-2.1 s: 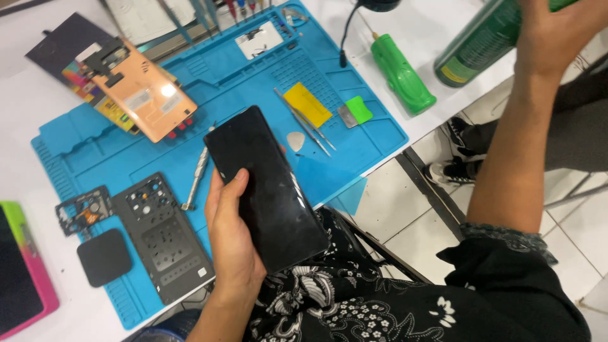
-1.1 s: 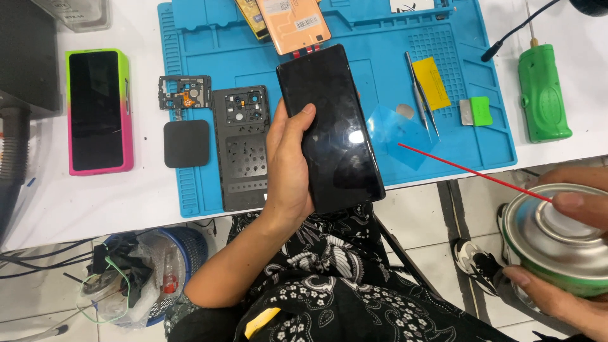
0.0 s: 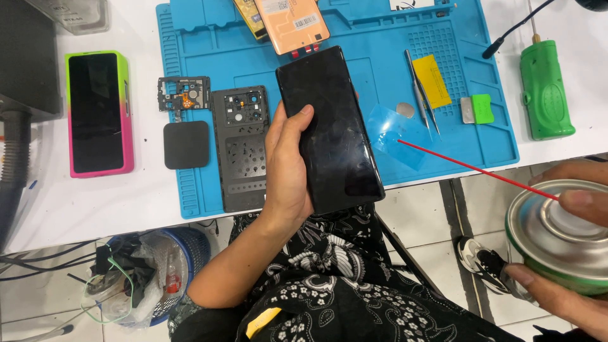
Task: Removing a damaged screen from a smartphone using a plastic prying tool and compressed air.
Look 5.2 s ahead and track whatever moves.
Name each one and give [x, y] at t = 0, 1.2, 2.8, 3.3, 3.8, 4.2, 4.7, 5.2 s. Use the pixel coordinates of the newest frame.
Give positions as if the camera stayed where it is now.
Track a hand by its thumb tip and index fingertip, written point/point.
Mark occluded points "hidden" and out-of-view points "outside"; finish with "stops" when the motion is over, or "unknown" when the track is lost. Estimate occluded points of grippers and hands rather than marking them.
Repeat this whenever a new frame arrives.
black smartphone: [331, 130] [332, 130] [343, 133] [356, 125] [368, 123] [357, 121] [354, 125] [350, 125]
green spray can with red straw: [565, 239] [562, 239] hidden hidden [588, 106] stops
thin translucent blue plastic sheet: [398, 138] [400, 139] [406, 140] [416, 138] [442, 150] [418, 146] [415, 150] [410, 152]
left hand: [310, 110]/[316, 87] [313, 110]/[319, 85] [323, 110]/[319, 91] [347, 105]/[338, 84] [357, 106]/[352, 82] [351, 106]/[348, 88] [347, 108]/[343, 86] [343, 111]/[339, 90]
right hand: [557, 195]/[528, 194] [543, 219]/[534, 192] unknown

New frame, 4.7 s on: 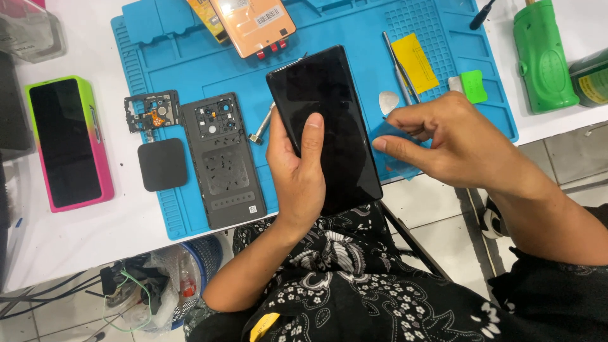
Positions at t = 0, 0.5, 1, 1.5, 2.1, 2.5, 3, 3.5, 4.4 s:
thin translucent blue plastic sheet: [396, 149] [391, 152] [390, 151] [388, 149] [388, 154] [389, 153] [390, 160] [391, 155] [391, 150]
left hand: [312, 115]/[307, 88] [308, 119]/[303, 93] [310, 122]/[300, 91] [311, 124]/[303, 94] [311, 126]/[306, 98] [309, 127]/[305, 98] [309, 126]/[306, 96] [310, 127]/[311, 109] [314, 129]/[314, 109]
right hand: [376, 143]/[425, 151] [370, 145]/[414, 157] [369, 145]/[377, 159] [367, 142]/[374, 158] [364, 149]/[378, 164] [368, 152]/[380, 168] [369, 155]/[383, 166] [369, 147]/[371, 165] [372, 148]/[386, 170]

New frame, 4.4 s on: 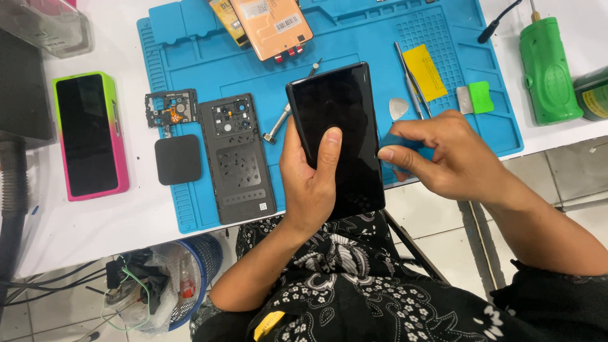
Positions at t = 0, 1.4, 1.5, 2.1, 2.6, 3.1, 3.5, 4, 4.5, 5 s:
left hand: [331, 128]/[331, 110] [316, 129]/[315, 109] [316, 129]/[314, 109] [325, 132]/[320, 110] [321, 131]/[320, 112] [321, 128]/[322, 112] [323, 130]/[321, 110] [320, 134]/[317, 113] [318, 133]/[315, 115] [322, 136]/[318, 121]
right hand: [384, 150]/[396, 172] [386, 146]/[380, 164] [384, 145]/[379, 164] [380, 141]/[375, 161] [384, 145]/[381, 166] [385, 143]/[383, 165] [385, 142]/[379, 162] stops

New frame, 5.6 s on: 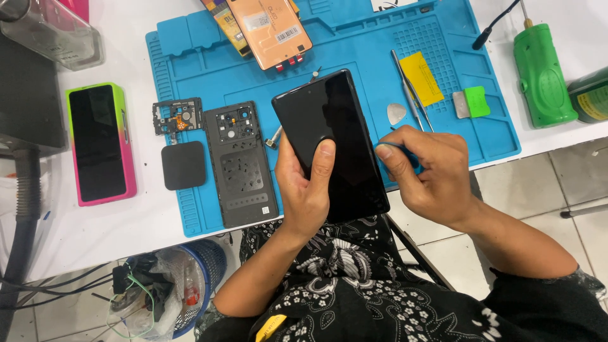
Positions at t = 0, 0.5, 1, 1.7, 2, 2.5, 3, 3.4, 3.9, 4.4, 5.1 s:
black smartphone: [331, 147] [325, 147] [334, 150] [335, 152] [338, 154] [335, 153] [337, 153] [340, 154] [338, 154] [339, 156] [348, 163]
thin translucent blue plastic sheet: [398, 161] [394, 160] [400, 167] [400, 164] [401, 162] [400, 160] [399, 153] [400, 150] [400, 153] [405, 158] [408, 173]
left hand: [326, 139]/[322, 127] [318, 140]/[315, 129] [328, 140]/[326, 123] [335, 147]/[327, 120] [341, 151]/[328, 119] [335, 146]/[327, 121] [338, 148]/[328, 119] [341, 151]/[331, 121] [340, 152]/[330, 120] [339, 148]/[331, 115] [347, 153]/[343, 133]
right hand: [381, 142]/[379, 163] [383, 142]/[377, 163] [383, 150]/[383, 171] [386, 143]/[385, 167] [386, 141]/[390, 166] [387, 140]/[386, 166] [391, 134]/[385, 159] [391, 128]/[388, 155] [390, 128]/[387, 154] [390, 143]/[400, 159] [393, 163]/[406, 175]

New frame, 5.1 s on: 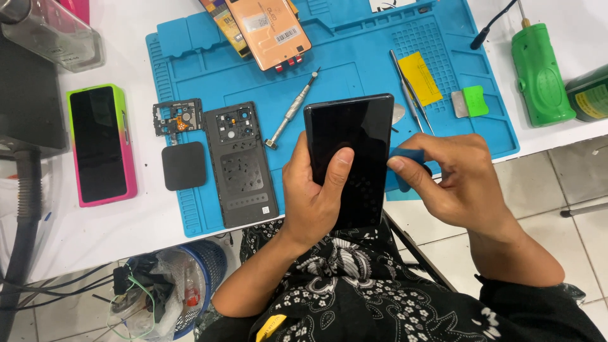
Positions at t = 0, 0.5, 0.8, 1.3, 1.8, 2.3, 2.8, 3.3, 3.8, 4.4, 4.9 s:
black smartphone: [348, 161] [350, 162] [352, 156] [356, 159] [354, 159] [349, 161] [346, 159] [341, 152] [334, 150] [331, 151] [317, 134]
thin translucent blue plastic sheet: [407, 171] [407, 179] [409, 171] [413, 172] [412, 168] [410, 169] [405, 186] [403, 196] [402, 198] [398, 195] [396, 173]
left hand: [346, 151]/[342, 132] [346, 152]/[344, 138] [350, 145]/[346, 130] [360, 151]/[356, 142] [357, 150]/[354, 135] [350, 147]/[348, 136] [345, 145]/[343, 139] [338, 138]/[337, 127] [327, 140]/[325, 121] [327, 140]/[325, 125] [308, 138]/[289, 102]
right hand: [391, 161]/[405, 174] [390, 171]/[402, 185] [395, 157]/[397, 172] [404, 147]/[399, 172] [402, 143]/[398, 169] [393, 147]/[395, 171] [390, 164]/[391, 188] [386, 176]/[389, 200] [386, 179]/[387, 202] [380, 175]/[382, 195] [462, 149]/[448, 122]

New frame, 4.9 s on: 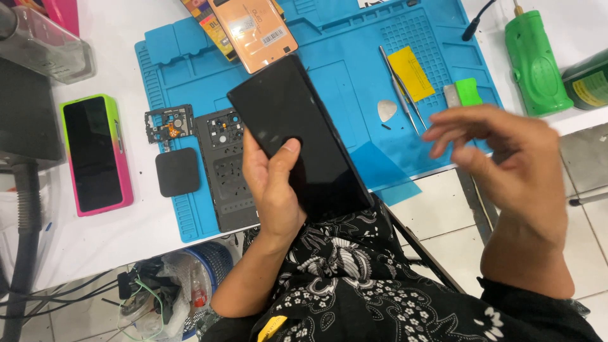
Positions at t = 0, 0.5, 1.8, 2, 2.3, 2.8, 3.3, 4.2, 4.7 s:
black smartphone: [301, 139] [323, 136] [308, 146] [301, 156] [296, 159] [292, 158] [286, 159] [298, 161] [299, 160]
thin translucent blue plastic sheet: [384, 174] [412, 169] [384, 126] [384, 126] [384, 126] [384, 126] [384, 126] hidden hidden
pry blade with green grip: [463, 94] [463, 94] [418, 164] [393, 174] [389, 178] [374, 175] [376, 181] [360, 151] [362, 139]
left hand: [292, 143]/[272, 107] [305, 141]/[279, 110] [315, 148]/[260, 110] [319, 161]/[255, 122] [317, 166]/[263, 133] [314, 166]/[272, 143] [306, 168]/[269, 144] [326, 174]/[273, 143] [331, 176]/[280, 140]
right hand: [447, 148]/[434, 120] [412, 151]/[423, 165] [394, 166]/[414, 145] [376, 173]/[394, 160] [369, 173]/[384, 163] [367, 167]/[371, 162] [353, 174]/[368, 167] [342, 146]/[355, 140] [340, 135]/[354, 130]

